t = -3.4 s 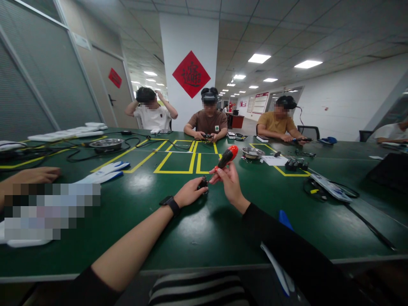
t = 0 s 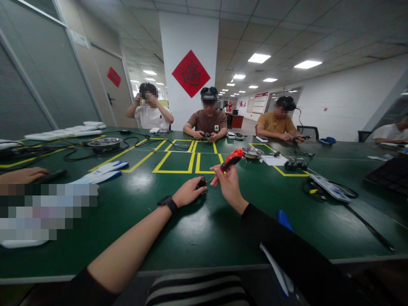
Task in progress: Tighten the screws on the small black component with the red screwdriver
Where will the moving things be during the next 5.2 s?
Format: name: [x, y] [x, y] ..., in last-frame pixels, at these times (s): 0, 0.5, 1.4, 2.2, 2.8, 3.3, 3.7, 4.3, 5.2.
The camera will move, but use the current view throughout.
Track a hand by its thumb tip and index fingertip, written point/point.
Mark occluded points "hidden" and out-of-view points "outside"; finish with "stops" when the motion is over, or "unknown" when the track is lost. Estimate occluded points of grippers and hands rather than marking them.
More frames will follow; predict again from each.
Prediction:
red and black screwdriver: [226, 165] [224, 164] [221, 163] [223, 163] [222, 163] [238, 164] [239, 170] [236, 172] [218, 176]
left hand: [206, 188]/[207, 185] [206, 188]/[206, 186] [207, 190]/[206, 186] [205, 189]/[207, 185] [207, 188]/[207, 185] [208, 191]/[206, 176] [206, 192]/[207, 174] [190, 180]/[189, 177] [191, 181]/[191, 177]
right hand: [218, 169]/[220, 165] [214, 170]/[217, 166] [214, 172]/[212, 164] [215, 170]/[215, 163] [213, 171]/[219, 167] [233, 162]/[228, 164] [247, 162]/[238, 170] [229, 169]/[230, 169] [217, 174]/[216, 175]

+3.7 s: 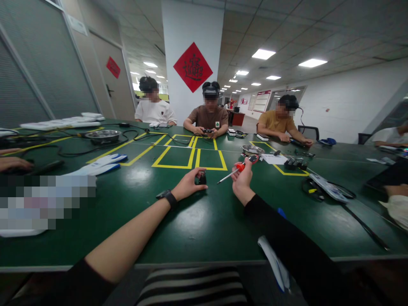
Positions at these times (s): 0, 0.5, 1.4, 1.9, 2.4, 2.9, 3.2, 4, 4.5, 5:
red and black screwdriver: [240, 167] [236, 170] [219, 172] [219, 171] [221, 171] [220, 171] [220, 170] [224, 169] [225, 168] [213, 183]
left hand: [206, 188]/[207, 170] [190, 176]/[189, 172] [190, 176]/[191, 173] [190, 176]/[191, 173] [189, 176]/[191, 173] [191, 175]/[191, 173] [192, 176]/[191, 173] [190, 175]/[193, 172] [192, 170]/[193, 174] [195, 168]/[196, 168]
right hand: [249, 159]/[239, 167] [230, 166]/[231, 166] [218, 170]/[216, 172] [218, 170]/[216, 172] [222, 169]/[219, 171] [220, 169]/[219, 173] [220, 169]/[218, 173] [225, 168]/[224, 172] [227, 166]/[224, 168] [215, 183]/[210, 182]

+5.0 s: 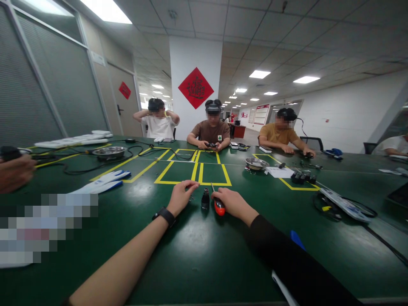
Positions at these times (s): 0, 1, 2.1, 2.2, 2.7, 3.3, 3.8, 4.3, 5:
red and black screwdriver: [217, 202] [219, 194] [219, 194] [219, 194] [219, 194] [219, 194] [219, 194] [219, 194] [225, 209]
left hand: [199, 185]/[200, 185] [208, 190]/[211, 186] [210, 207]/[205, 202] [210, 207]/[205, 202] [210, 207]/[205, 201] [211, 208]/[205, 202] [210, 206]/[205, 202] [211, 208]/[206, 202] [211, 208]/[210, 197]
right hand: [220, 201]/[214, 200] [213, 193]/[211, 193] [208, 205]/[210, 204] [209, 205]/[210, 204] [210, 203]/[209, 204] [210, 202]/[209, 203] [209, 204]/[210, 203] [215, 192]/[214, 197] [213, 199]/[220, 191]

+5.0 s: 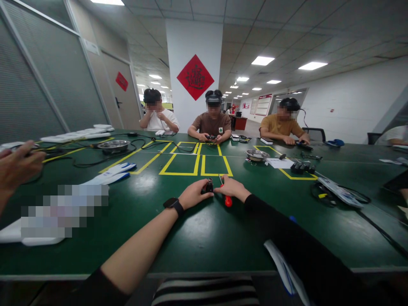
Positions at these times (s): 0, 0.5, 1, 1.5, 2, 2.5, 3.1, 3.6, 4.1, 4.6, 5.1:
red and black screwdriver: [227, 196] [227, 179] [225, 177] [237, 154] [234, 169] [233, 175] [229, 174] [236, 168] stops
left hand: [213, 196]/[212, 187] [217, 195]/[216, 179] [216, 192]/[218, 184] stops
right hand: [216, 188]/[222, 182] [225, 174]/[222, 171] [223, 177]/[225, 172] [238, 163]/[234, 168] [232, 164]/[227, 167] [232, 165]/[229, 168] [228, 166]/[222, 172] [226, 173]/[225, 170] stops

